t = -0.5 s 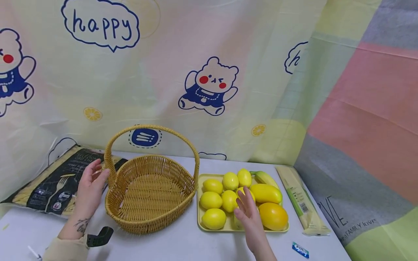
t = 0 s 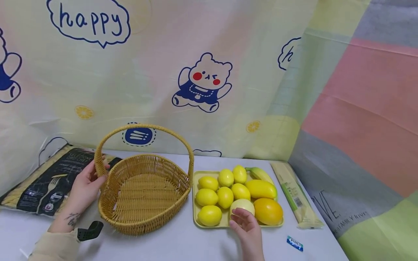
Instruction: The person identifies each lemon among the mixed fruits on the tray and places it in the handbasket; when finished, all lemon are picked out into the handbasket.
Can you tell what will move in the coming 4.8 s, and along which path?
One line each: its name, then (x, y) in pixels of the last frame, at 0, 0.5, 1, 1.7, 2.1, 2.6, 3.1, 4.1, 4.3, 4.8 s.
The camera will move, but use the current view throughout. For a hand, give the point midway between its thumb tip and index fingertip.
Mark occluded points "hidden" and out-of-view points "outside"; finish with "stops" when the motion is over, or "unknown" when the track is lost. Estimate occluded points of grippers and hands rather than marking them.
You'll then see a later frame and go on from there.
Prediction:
wicker handbasket: (145, 194) (140, 204) (137, 210) stops
yellow lemon: (209, 215) (209, 215) (209, 215) (205, 215) (204, 214) (207, 207) (170, 198) (123, 186) (124, 195) (122, 197)
left hand: (119, 160) (111, 171) (107, 179) (107, 180) (107, 179) (104, 175) stops
right hand: (234, 205) (227, 206) (215, 205) (210, 205) (206, 204) (208, 196) (172, 188) (130, 177) (132, 171) (147, 169)

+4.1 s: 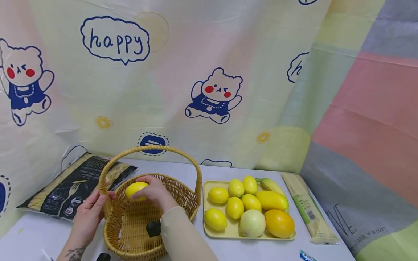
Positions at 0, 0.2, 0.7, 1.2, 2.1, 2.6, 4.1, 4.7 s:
yellow lemon: (137, 191) (138, 200) (133, 206) stops
yellow lemon: (216, 219) (216, 219) (216, 219) (216, 219) (215, 217) (216, 217) (172, 193) (147, 179)
right hand: (144, 183) (146, 178) (161, 176) (216, 202) (218, 207) (217, 207) (178, 182) (155, 171)

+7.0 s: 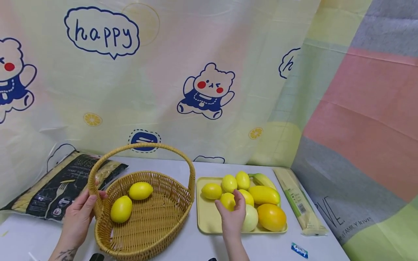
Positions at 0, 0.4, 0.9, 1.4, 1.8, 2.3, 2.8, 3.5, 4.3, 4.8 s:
yellow lemon: (227, 202) (227, 202) (225, 197) (223, 197) (223, 196) (227, 186) (189, 198) (124, 221) (153, 211) (170, 205)
right hand: (227, 188) (227, 187) (224, 187) (224, 188) (225, 187) (229, 177) (193, 188) (134, 212) (142, 202) (177, 196)

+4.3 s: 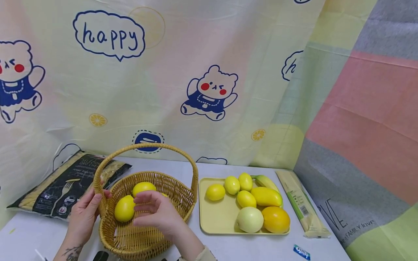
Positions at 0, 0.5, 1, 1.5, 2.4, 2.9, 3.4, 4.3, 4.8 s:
yellow lemon: (156, 210) (173, 204) stops
yellow lemon: (215, 192) (215, 192) (215, 192) (215, 192) (215, 192) (211, 192) (211, 193) (222, 187) (193, 216)
right hand: (146, 201) (180, 196) (213, 182) (222, 175) (218, 177) (214, 182) (214, 184) (222, 180) (195, 206)

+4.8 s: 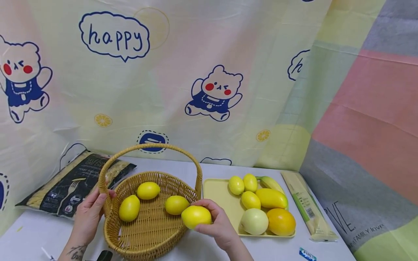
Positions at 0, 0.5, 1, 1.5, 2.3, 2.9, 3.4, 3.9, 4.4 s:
yellow lemon: (197, 217) (145, 221) (133, 235) (160, 217) stops
glossy yellow lemon: (236, 186) (236, 186) (236, 186) (236, 186) (236, 186) (236, 186) (236, 186) (229, 181) (225, 181)
right hand: (199, 207) (152, 212) (142, 225) (154, 208) (212, 192) (230, 181) (234, 173) (231, 172) (227, 174)

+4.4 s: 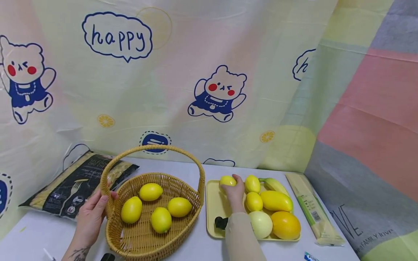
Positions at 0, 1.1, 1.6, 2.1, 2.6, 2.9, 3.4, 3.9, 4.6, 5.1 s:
glossy yellow lemon: (228, 183) (231, 175) (211, 200) (146, 222) (136, 241) (145, 236) stops
yellow lemon: (253, 202) (253, 202) (253, 202) (253, 202) (253, 202) (253, 202) (253, 202) (253, 202) (253, 203) (240, 198)
right hand: (230, 175) (233, 169) (213, 192) (156, 211) (147, 220) (158, 210) (224, 188) (256, 184) (256, 184) (238, 183)

